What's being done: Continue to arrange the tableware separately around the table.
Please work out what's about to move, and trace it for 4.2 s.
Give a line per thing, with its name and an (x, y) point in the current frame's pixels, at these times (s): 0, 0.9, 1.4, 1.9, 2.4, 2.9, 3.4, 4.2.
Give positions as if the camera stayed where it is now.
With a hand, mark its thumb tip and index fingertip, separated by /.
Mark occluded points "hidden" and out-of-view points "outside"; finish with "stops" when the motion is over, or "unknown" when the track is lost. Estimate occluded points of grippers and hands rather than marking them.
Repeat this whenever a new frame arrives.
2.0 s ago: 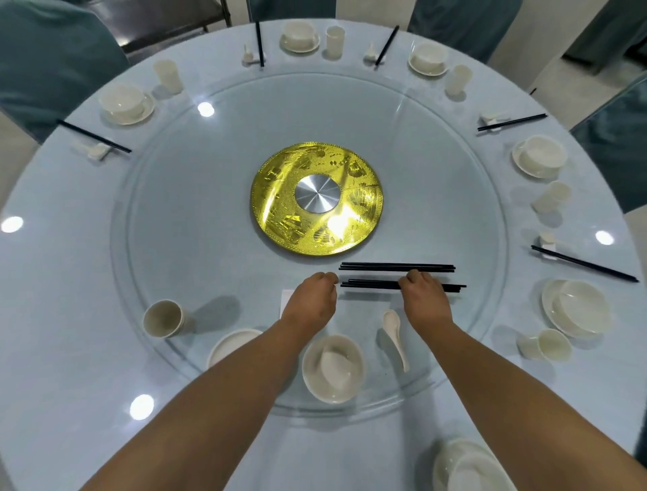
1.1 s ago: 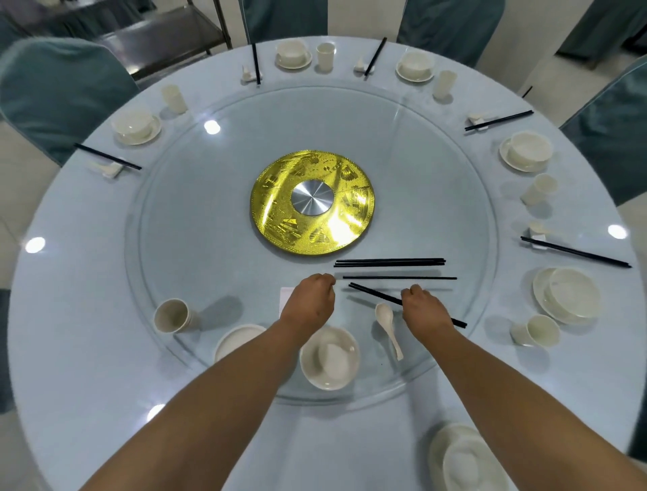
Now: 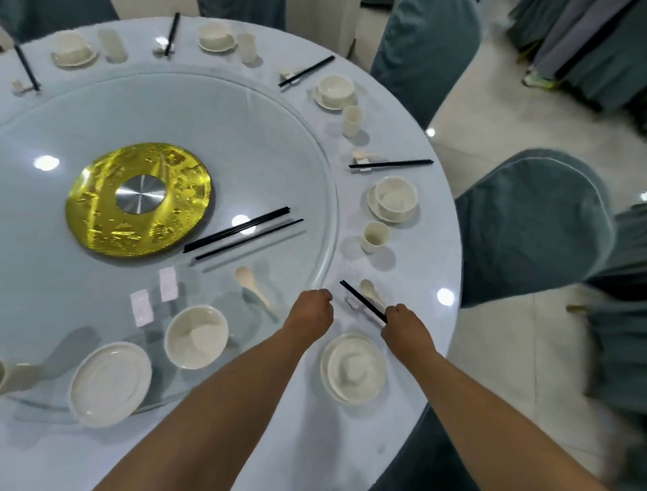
pair of black chopsticks: (374, 309) (389, 325) (383, 317) (383, 317) (390, 320) (395, 318) (383, 326) (383, 326)
left hand: (322, 301)/(328, 299) (347, 302)/(348, 306) (347, 305)/(349, 312) (347, 308)/(350, 317) (341, 310)/(340, 320) (336, 312)/(335, 321) (304, 338)/(307, 340) outside
right hand: (394, 325)/(391, 322) (403, 330)/(395, 322) (392, 310)/(396, 309) (402, 303)/(399, 299) (388, 317)/(395, 316) (396, 319)/(394, 311) (367, 329)/(366, 316) outside

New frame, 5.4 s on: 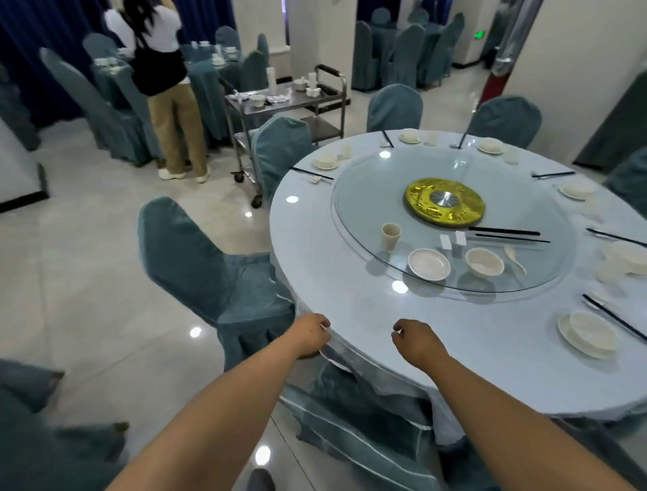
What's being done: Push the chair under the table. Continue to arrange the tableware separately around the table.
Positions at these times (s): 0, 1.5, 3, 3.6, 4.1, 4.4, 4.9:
white cup: (390, 235) (390, 235) hidden (405, 210) (436, 222) (477, 254) (535, 328)
left hand: (324, 331)/(326, 322) (339, 231)/(347, 234) (391, 225)/(398, 220) (401, 215)/(413, 205) (442, 220)/(443, 216) (486, 237)/(478, 248) (486, 301)/(494, 309)
right hand: (395, 330)/(395, 326) (379, 273)/(382, 279) (428, 254)/(424, 261) (415, 236)/(421, 240) (421, 231)/(437, 232) (461, 256)/(480, 259) (520, 321)/(536, 332)

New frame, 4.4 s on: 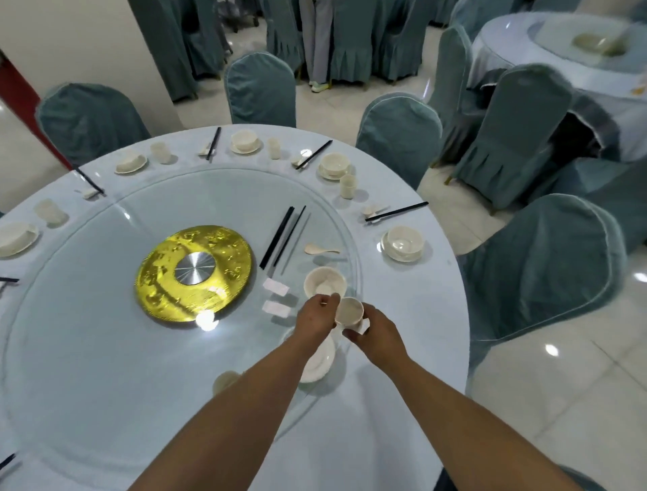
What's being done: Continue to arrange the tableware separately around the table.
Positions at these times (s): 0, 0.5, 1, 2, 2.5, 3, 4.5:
white cup: (350, 313) (409, 288) (398, 278) stops
white cup: (226, 383) (226, 383) (226, 383) (233, 390) (227, 392) (256, 380) (338, 442)
small white plate: (316, 359) (316, 359) (316, 359) (316, 359) (316, 359) (316, 359) (305, 353)
left hand: (339, 294)/(338, 305) (371, 315)/(373, 307) (365, 330)/(369, 312) (237, 410)/(225, 376) (230, 411)/(219, 380) (266, 397)/(250, 360) (271, 364)/(270, 375)
right hand: (342, 331)/(351, 309) (401, 298)/(411, 290) (395, 296)/(411, 285) (336, 371)/(341, 357) (339, 378)/(344, 365) (366, 384)/(372, 395) (339, 367)/(341, 359)

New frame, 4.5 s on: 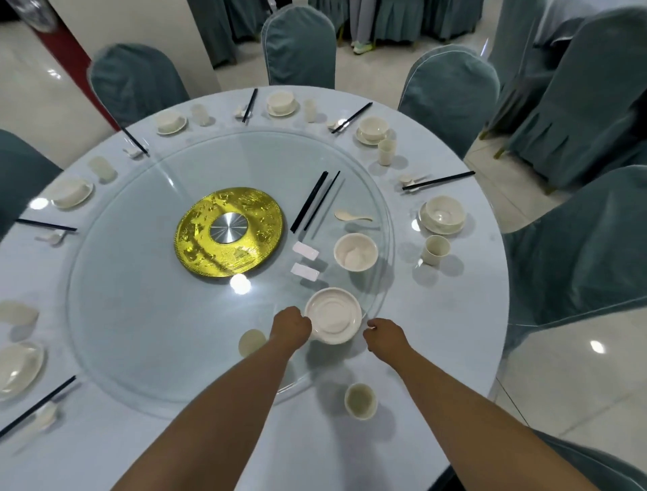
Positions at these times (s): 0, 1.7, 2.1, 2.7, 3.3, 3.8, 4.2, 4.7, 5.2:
small white plate: (334, 315) (409, 367) (407, 376) stops
left hand: (300, 321)/(299, 331) (370, 339)/(370, 341) (348, 312)/(350, 314) (326, 260)/(330, 259) (333, 253)/(333, 254) (337, 251)/(338, 261) (343, 250)/(342, 258) (336, 255)/(333, 263) (333, 248)/(333, 255)
right hand: (367, 331)/(369, 325) (441, 389)/(437, 388) (438, 346)/(440, 356) (377, 262)/(379, 260) (375, 256)/(373, 268) (377, 258)/(381, 262) (379, 254)/(380, 262) (376, 259)/(377, 268) (382, 257)/(379, 259)

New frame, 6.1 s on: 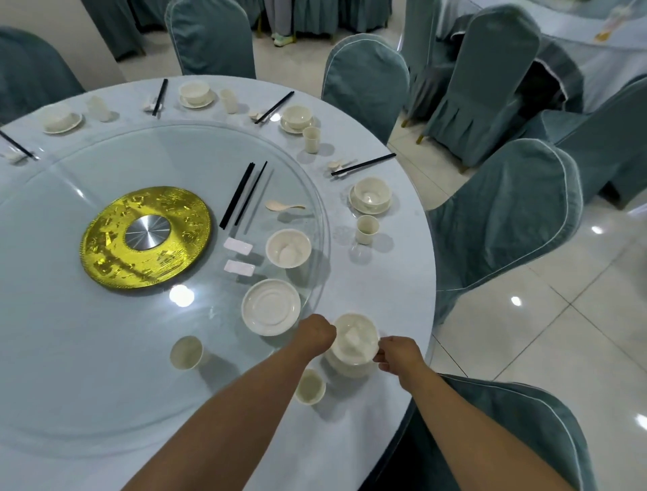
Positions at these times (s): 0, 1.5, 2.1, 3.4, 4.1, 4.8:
white chopstick rest: (240, 267) (240, 267) (236, 267) (366, 266) (365, 281) (354, 287)
left hand: (323, 328)/(325, 338) (217, 310)/(223, 310) (219, 290)/(207, 273) (319, 260)/(317, 256) (312, 280)/(313, 277) (305, 300)/(307, 288)
right hand: (383, 349)/(376, 349) (284, 291)/(282, 299) (240, 267)/(243, 260) (359, 268)/(372, 271) (358, 286)/(373, 282) (363, 292)/(359, 280)

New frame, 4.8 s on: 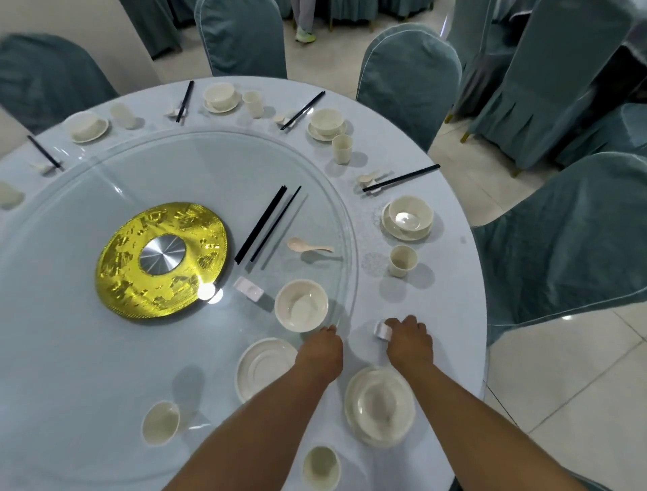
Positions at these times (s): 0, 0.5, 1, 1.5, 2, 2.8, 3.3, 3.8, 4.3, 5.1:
white chopstick rest: (384, 330) (379, 332) (370, 323) hidden hidden hidden (371, 327) (371, 327) (371, 327) hidden
white soup spoon: (305, 246) (305, 246) (305, 246) (305, 246) (305, 246) (300, 262) (304, 259) (376, 296) (379, 313) hidden
left hand: (327, 346)/(329, 329) (321, 355)/(322, 339) (316, 363)/(319, 348) (311, 371)/(310, 380) (207, 328)/(209, 331) (219, 345)/(204, 309) (218, 341)/(203, 306) (226, 337)/(205, 309) (235, 334)/(206, 305) (212, 356)/(195, 319)
right hand: (395, 339)/(391, 322) (382, 341)/(396, 325) (363, 331)/(377, 305) (354, 321)/(364, 307) (312, 291)/(318, 284) (324, 269)/(323, 274) (327, 266)/(329, 275) (399, 305)/(400, 312) (404, 324)/(402, 327) (297, 272)/(295, 271)

